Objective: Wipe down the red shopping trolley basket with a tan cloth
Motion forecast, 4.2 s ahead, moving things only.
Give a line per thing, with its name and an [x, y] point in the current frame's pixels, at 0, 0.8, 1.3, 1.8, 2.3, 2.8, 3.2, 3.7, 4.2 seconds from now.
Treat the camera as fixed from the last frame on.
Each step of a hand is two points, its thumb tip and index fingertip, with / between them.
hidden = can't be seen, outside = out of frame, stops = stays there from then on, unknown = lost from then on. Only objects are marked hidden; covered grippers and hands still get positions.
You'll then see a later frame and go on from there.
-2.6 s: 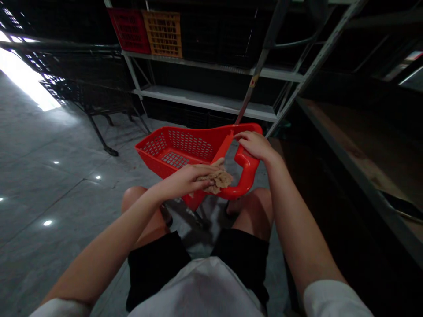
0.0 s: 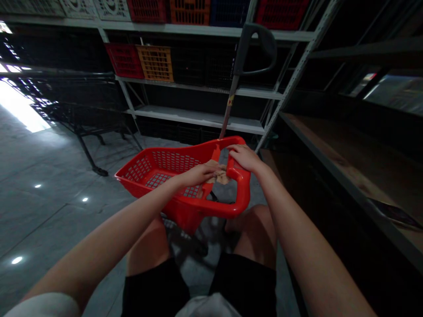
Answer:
red shopping trolley: [184, 178] [188, 177] [185, 177] [183, 179] [187, 179] [184, 176] [180, 180] [175, 184] [167, 184]
tan cloth: [219, 175] [218, 152] [218, 160] [208, 188] [216, 152] [214, 167] [201, 204] [138, 185] [180, 210]
left hand: [217, 175]/[224, 175] [223, 150]/[227, 150] [220, 161]/[225, 160] [205, 190]/[218, 192] [218, 151]/[224, 151] [214, 167]/[220, 168] [212, 222]/[225, 203] [144, 187]/[153, 180] [192, 232]/[191, 209]

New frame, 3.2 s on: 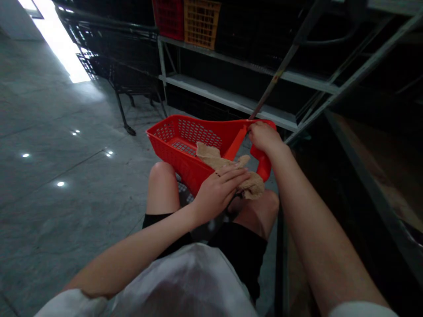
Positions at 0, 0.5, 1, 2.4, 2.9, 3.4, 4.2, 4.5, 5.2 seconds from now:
red shopping trolley: [207, 151] [204, 153] [197, 151] [220, 147] [215, 148] [223, 140] [225, 134] [229, 133] [230, 132]
tan cloth: [233, 172] [172, 146] [209, 173] [230, 157] [174, 135] [194, 148] [215, 162] [228, 152] [214, 150]
left hand: [239, 188]/[255, 176] [177, 149]/[184, 145] [216, 193]/[220, 174] [227, 158]/[229, 157] [175, 134]/[178, 134] [197, 151]/[197, 150] [213, 163]/[215, 153] [227, 151]/[225, 152] [215, 147]/[212, 148]

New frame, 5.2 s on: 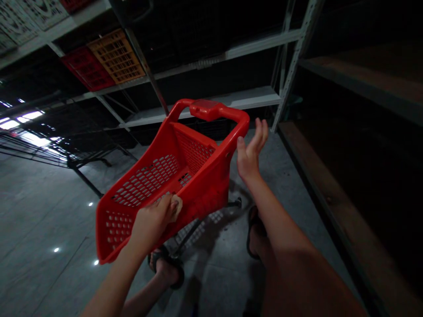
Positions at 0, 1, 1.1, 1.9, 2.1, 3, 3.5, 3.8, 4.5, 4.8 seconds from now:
red shopping trolley: [175, 176] [172, 172] [169, 169] [183, 172] [183, 166] [181, 165] [170, 154] [159, 167] [165, 176] [171, 174]
tan cloth: [173, 207] [158, 206] [136, 218] [207, 227] [191, 239] [189, 208] [199, 195] [189, 211] [172, 194] [198, 184]
left hand: [170, 204]/[170, 203] [154, 205]/[153, 206] [135, 216]/[135, 219] [200, 232]/[199, 233] [185, 242]/[187, 236] [182, 209]/[184, 206] [194, 194]/[190, 197] [187, 209]/[186, 201] [169, 193]/[163, 189] [194, 185]/[192, 183]
right hand: [239, 139]/[251, 118] [228, 134]/[238, 119] [224, 134]/[244, 113] [188, 170]/[199, 183] [193, 159]/[198, 169] [206, 169]/[215, 177] [196, 176]/[202, 184] [205, 173]/[217, 182] [191, 190]/[202, 188] [215, 162]/[225, 171]

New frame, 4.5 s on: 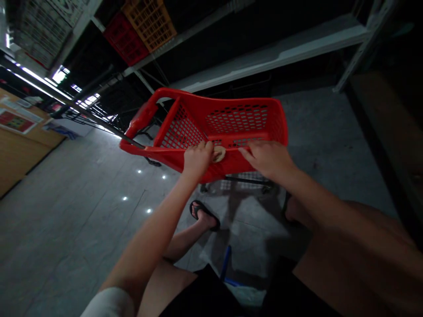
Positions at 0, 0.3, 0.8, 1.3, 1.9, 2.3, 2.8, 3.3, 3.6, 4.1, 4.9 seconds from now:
red shopping trolley: [211, 137] [215, 136] [217, 139] [208, 141] [204, 147] [183, 147] [185, 133] [195, 129] [202, 123] [208, 122] [224, 118]
tan cloth: [217, 154] [245, 144] [184, 163] [242, 159] [260, 181] [203, 188] [180, 164] [198, 166] [203, 162] [182, 164] [206, 169]
left hand: [215, 153]/[208, 149] [241, 144]/[237, 144] [180, 163]/[176, 164] [237, 156]/[234, 157] [259, 177]/[249, 177] [208, 187]/[200, 183] [187, 178]/[190, 174] [213, 172]/[213, 172] [224, 164]/[222, 166] [195, 178]/[196, 177] [222, 170]/[221, 174]
right hand: [239, 149]/[248, 150] [266, 120]/[273, 133] [279, 131]/[282, 141] [280, 131]/[263, 140] [269, 127]/[260, 138] [238, 152]/[234, 153] [223, 155]/[224, 155] [234, 157]/[234, 157] [239, 154]/[241, 154] [228, 149]/[222, 147] [226, 150]/[225, 147]

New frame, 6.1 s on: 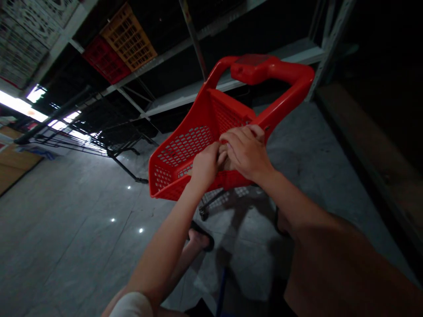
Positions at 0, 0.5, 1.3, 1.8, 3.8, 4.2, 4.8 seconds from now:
red shopping trolley: [213, 139] [218, 142] [213, 145] [201, 147] [191, 142] [187, 150] [182, 156]
tan cloth: [221, 158] [191, 180] [189, 181] [179, 182] [219, 170] [223, 168] [223, 146]
left hand: [225, 150]/[223, 149] [188, 180]/[183, 185] [179, 185]/[180, 185] [171, 184]/[172, 184] [198, 157]/[204, 154] [199, 164]/[205, 165] [196, 172]/[204, 175]
right hand: [228, 144]/[219, 142] [284, 121]/[269, 103] [283, 129]/[265, 105] [244, 134]/[248, 96] [227, 153]/[229, 152] [214, 179]/[219, 165] [220, 146]/[223, 138]

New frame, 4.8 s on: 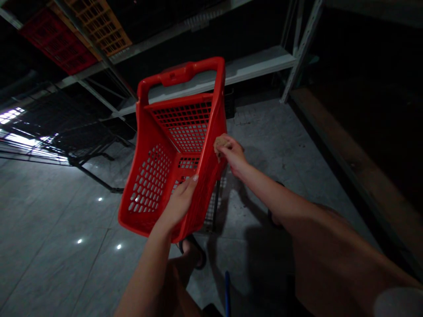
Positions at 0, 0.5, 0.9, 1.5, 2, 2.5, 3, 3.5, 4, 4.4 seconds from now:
red shopping trolley: [177, 158] [177, 158] [175, 160] [175, 158] [174, 155] [172, 156] [170, 153] [172, 154] [183, 142] [185, 146]
tan cloth: [221, 145] [223, 148] [220, 137] [206, 183] [211, 174] [202, 175] [199, 165] [213, 148] [217, 151] [241, 182]
left hand: [197, 176]/[204, 179] [198, 176]/[201, 190] [197, 180]/[197, 195] [193, 179]/[192, 195] [193, 171]/[196, 187] [174, 163]/[202, 170] [172, 162]/[202, 175] [200, 199]/[196, 195] [192, 191]/[186, 189] [206, 194]/[202, 193]
right hand: [218, 145]/[220, 136] [218, 147]/[220, 139] [218, 142]/[219, 134] [197, 191]/[200, 185] [200, 190]/[196, 185] [193, 187]/[186, 182] [198, 172]/[190, 163] [215, 148]/[206, 143] [218, 154]/[212, 157] [214, 190]/[209, 185]

